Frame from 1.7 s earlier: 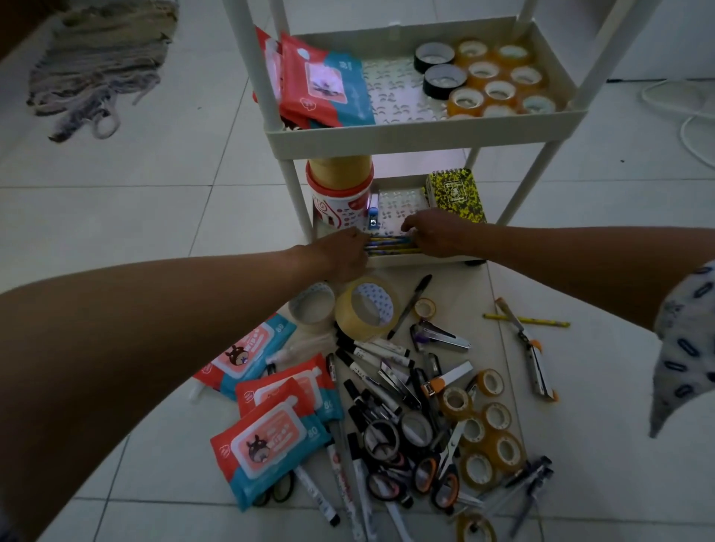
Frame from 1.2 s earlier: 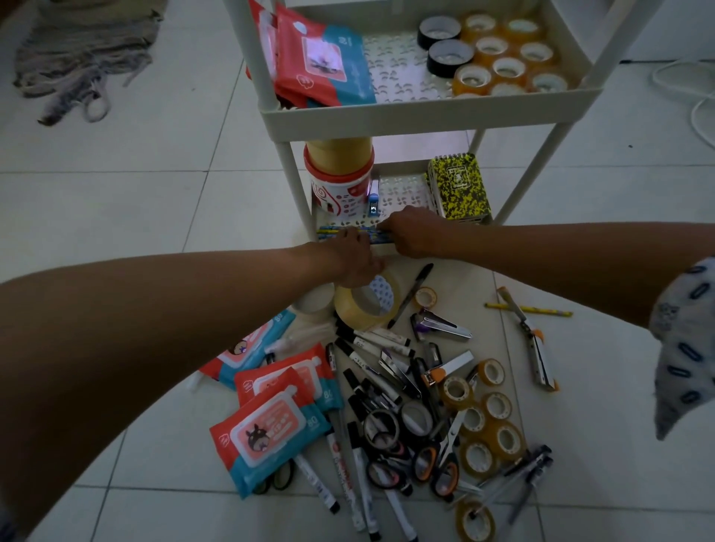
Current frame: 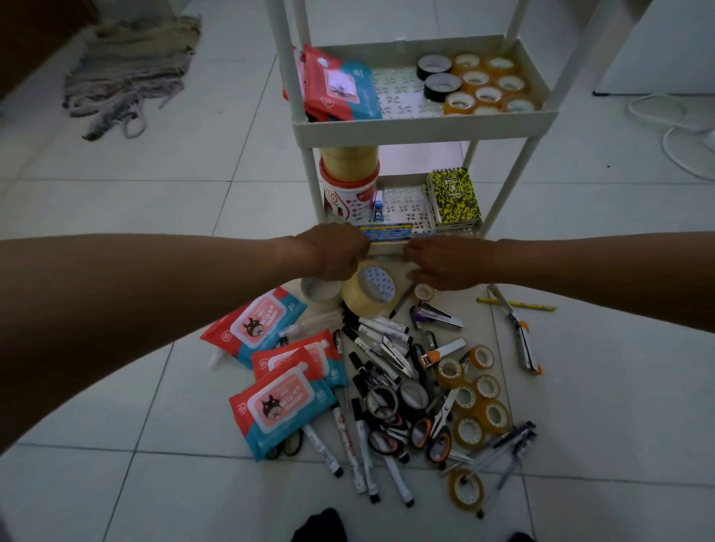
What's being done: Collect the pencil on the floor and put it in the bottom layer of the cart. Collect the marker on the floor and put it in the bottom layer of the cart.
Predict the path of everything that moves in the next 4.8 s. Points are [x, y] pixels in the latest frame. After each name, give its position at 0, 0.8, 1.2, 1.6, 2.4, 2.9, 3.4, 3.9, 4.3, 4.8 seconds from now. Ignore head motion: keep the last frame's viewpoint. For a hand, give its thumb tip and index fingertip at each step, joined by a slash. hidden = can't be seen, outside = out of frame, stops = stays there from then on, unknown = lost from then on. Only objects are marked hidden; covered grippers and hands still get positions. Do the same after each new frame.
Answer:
purple and silver stapler: [436, 317] [436, 317] [436, 317] [426, 314] [470, 294] [510, 270] [481, 300] [474, 307] [470, 311] [464, 291]
orange and silver stapler: [442, 352] [442, 352] [442, 352] [442, 352] [442, 352] [442, 352] [442, 352] [454, 354] [455, 364] [444, 308]
left hand: [356, 259]/[360, 253] [333, 317]/[348, 315] [373, 317]/[372, 320] [379, 317]/[380, 319] [398, 332]/[396, 327] [421, 314]/[417, 309] [442, 352]/[421, 359] [449, 360]/[430, 364] [444, 379]/[422, 368] [439, 301]/[430, 307]
right hand: [409, 273]/[407, 258] [463, 319]/[451, 304] [452, 321]/[445, 304] [435, 327]/[440, 310] [470, 311]/[473, 312] [513, 288]/[518, 293] [485, 322]/[490, 314] [478, 325]/[476, 319] [473, 327]/[476, 323] [455, 311]/[453, 319]

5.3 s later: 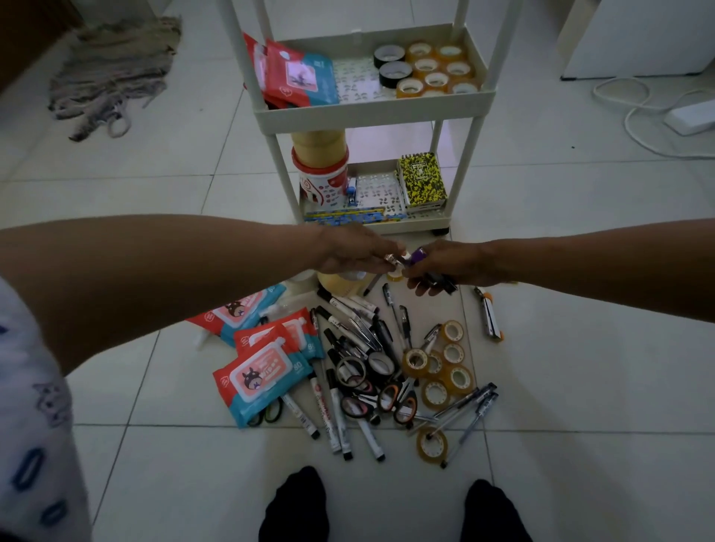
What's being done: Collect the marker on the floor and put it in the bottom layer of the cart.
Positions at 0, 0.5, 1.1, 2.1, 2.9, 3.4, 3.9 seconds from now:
purple and silver stapler: [422, 262] [439, 279] [431, 306] [424, 235] [447, 260] [492, 305] [498, 310]
orange and silver stapler: [411, 268] [427, 284] [420, 313] [406, 230] [398, 257] [407, 273] [399, 271]
orange and silver stapler: [488, 312] [488, 312] [488, 312] [488, 312] [488, 312] [488, 312] [471, 323]
purple and silver stapler: [362, 332] [362, 332] [365, 314] [363, 228] [376, 248] [390, 256] [382, 257]
left hand: [403, 247]/[403, 259] [343, 328]/[372, 310] [366, 326]/[348, 310] [384, 233]/[385, 238] [399, 257]/[397, 267] [406, 276]/[403, 281] [405, 282]/[400, 285]
right hand: [404, 273]/[403, 275] [427, 300]/[430, 295] [431, 326]/[427, 301] [401, 239]/[401, 235] [430, 275]/[437, 276] [480, 323]/[505, 314] [488, 336]/[501, 345]

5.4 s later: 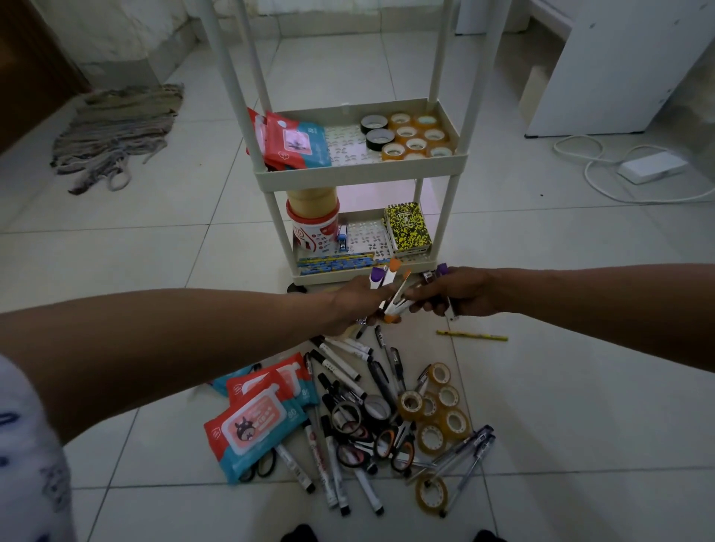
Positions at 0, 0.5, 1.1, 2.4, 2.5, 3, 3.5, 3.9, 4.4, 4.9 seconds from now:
purple and silver stapler: [446, 285] [437, 275] [431, 277] [410, 261] [411, 265] [377, 240] [367, 241] [365, 232] [363, 241] [362, 239]
orange and silver stapler: [389, 277] [381, 283] [375, 272] [351, 226] [352, 224] [334, 234] [339, 231] [335, 235] stops
orange and silver stapler: [400, 298] [402, 288] [394, 275] [371, 250] [370, 250] [357, 221] [350, 227] stops
purple and silver stapler: [374, 285] [367, 286] [362, 280] [342, 231] [343, 229] [327, 241] [334, 240] [330, 243] stops
left hand: [402, 282]/[402, 299] [389, 290]/[392, 301] [390, 273]/[387, 284] [363, 240]/[351, 238] [361, 241]/[350, 238] [342, 251]/[343, 249] [350, 250]/[352, 248] [349, 247]/[348, 248] [341, 249]/[341, 250] [342, 251]/[343, 250]
right hand: [407, 296]/[401, 301] [413, 286]/[403, 285] [404, 256]/[399, 265] [383, 243]/[377, 253] [381, 246]/[374, 257] [361, 220]/[358, 225] [356, 232]/[361, 228] [351, 234]/[358, 237] [346, 239]/[359, 241] [345, 236]/[358, 238]

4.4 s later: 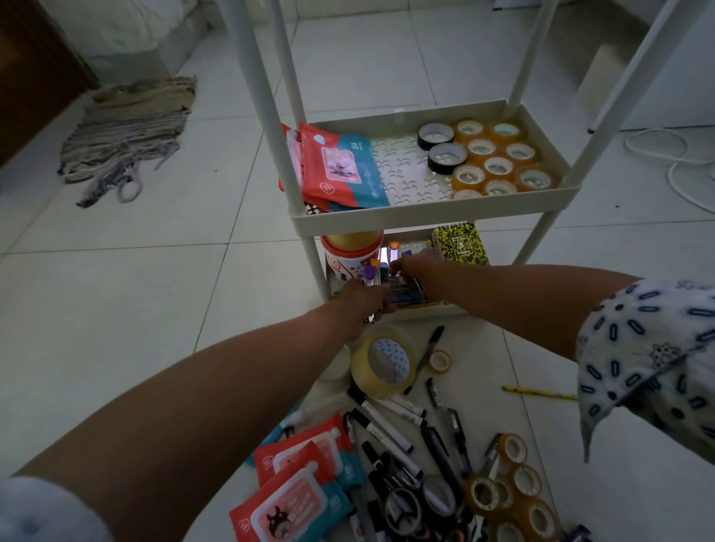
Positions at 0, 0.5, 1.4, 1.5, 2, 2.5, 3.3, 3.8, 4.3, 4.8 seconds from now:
purple and silver stapler: [410, 272] [409, 270] [421, 259] [419, 259] [415, 260] [426, 273] [426, 275] [415, 263] [413, 261] [406, 261]
left hand: [387, 287]/[386, 286] [388, 291]/[389, 289] [383, 294]/[377, 291] [384, 294]/[379, 291] [384, 296]/[381, 291] [385, 297]/[390, 291] [380, 301]/[378, 295] [389, 303]/[389, 299] [384, 303]/[384, 300] [383, 304]/[381, 302]
right hand: [390, 270]/[404, 271] [388, 267]/[404, 269] [398, 269]/[417, 262] [395, 271]/[417, 265] [393, 274]/[414, 266] [415, 261]/[409, 266] [406, 262]/[406, 266] [393, 285]/[419, 267] [390, 279]/[411, 262] [394, 275]/[400, 270]

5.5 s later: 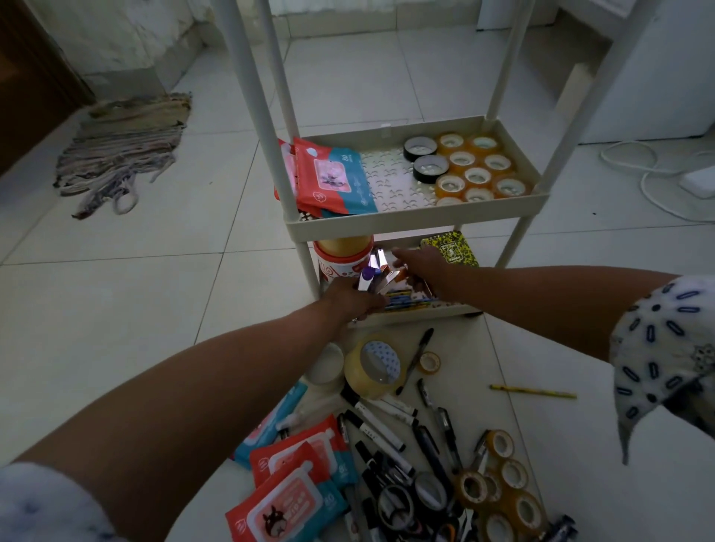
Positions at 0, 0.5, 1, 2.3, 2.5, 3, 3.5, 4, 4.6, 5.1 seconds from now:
purple and silver stapler: [425, 283] [441, 277] [448, 293] [419, 286] [420, 287] [414, 263] [412, 258] [418, 280] [417, 269] [392, 261]
orange and silver stapler: [389, 278] [404, 269] [412, 278] [390, 259] stops
purple and silver stapler: [366, 279] [363, 260] [368, 266] [374, 282] [375, 282] [375, 273] [382, 259] [362, 257] [382, 278] [374, 287]
left hand: [389, 301]/[378, 287] [391, 269]/[383, 264] [383, 269]/[388, 277] [383, 307]/[380, 300] [385, 307]/[382, 301] [394, 290]/[384, 294] [406, 277]/[389, 268] [376, 270]/[375, 274] [390, 293]/[385, 294] [383, 302]/[378, 299]
right hand: [393, 253]/[397, 269] [403, 256]/[401, 263] [404, 271]/[409, 286] [396, 272]/[397, 272] [399, 269]/[396, 270] [405, 240]/[397, 249] [409, 231]/[405, 248] [411, 273]/[421, 289] [410, 263]/[406, 266] [395, 261]/[397, 267]

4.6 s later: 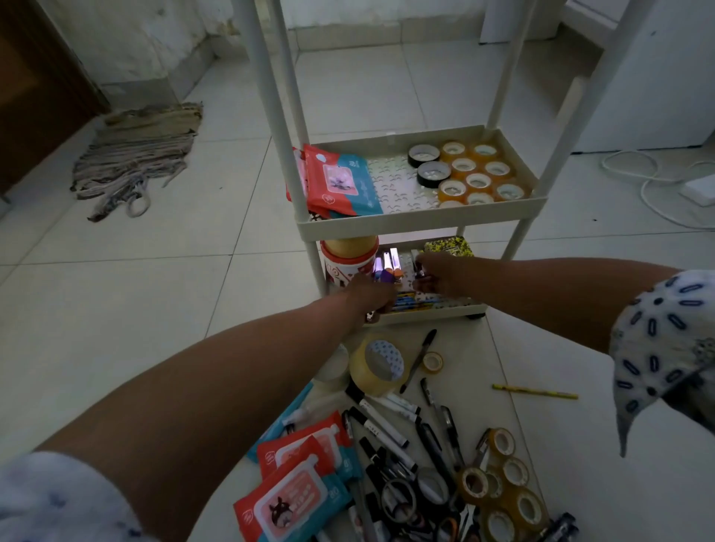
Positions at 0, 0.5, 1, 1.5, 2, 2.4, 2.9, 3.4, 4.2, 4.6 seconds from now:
purple and silver stapler: [420, 272] [395, 264] [403, 264] [408, 265] [403, 263] stops
purple and silver stapler: [385, 279] [378, 288] [388, 289] [394, 287] [387, 286] [389, 283] [395, 281] [421, 278] [414, 274] [405, 269]
left hand: [393, 294]/[389, 294] [387, 303]/[382, 300] [389, 307]/[387, 306] [392, 312]/[389, 306] [387, 311]/[381, 304] [392, 299]/[380, 281] [399, 278]/[385, 277] [385, 287]/[387, 288] [401, 295]/[403, 287] [398, 301]/[401, 291]
right hand: [413, 266]/[409, 268] [398, 264]/[400, 269] [410, 272]/[408, 268] [432, 277]/[430, 279] [407, 277]/[402, 276] [408, 264]/[408, 268] [403, 286]/[400, 292] [417, 267]/[413, 273] [417, 282]/[414, 283] [408, 279]/[406, 281]

